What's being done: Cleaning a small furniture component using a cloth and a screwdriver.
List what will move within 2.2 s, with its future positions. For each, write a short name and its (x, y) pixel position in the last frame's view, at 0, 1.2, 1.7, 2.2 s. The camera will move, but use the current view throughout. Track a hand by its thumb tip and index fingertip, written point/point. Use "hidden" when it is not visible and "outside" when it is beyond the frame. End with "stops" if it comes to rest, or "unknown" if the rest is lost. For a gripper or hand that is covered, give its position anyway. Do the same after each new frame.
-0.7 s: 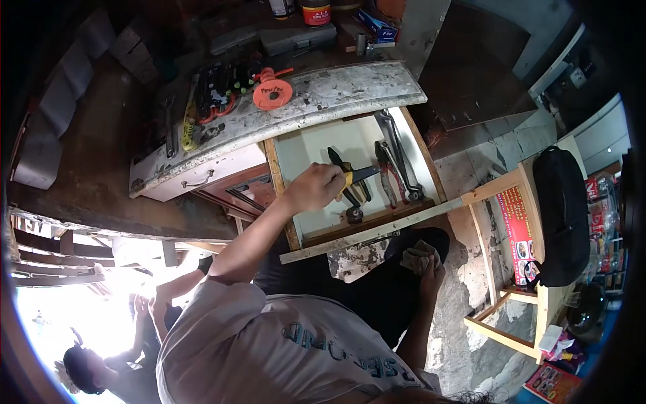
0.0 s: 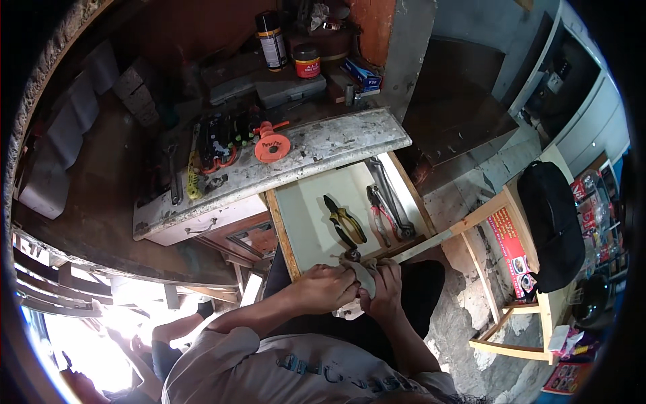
grey cloth rag: (359, 285) (403, 280) (399, 281) (396, 281)
left hand: (356, 288)/(351, 280) (308, 137)/(314, 129) (343, 229)/(357, 207) (340, 235)/(356, 218)
right hand: (356, 287)/(367, 268) (409, 275)/(408, 274) stops

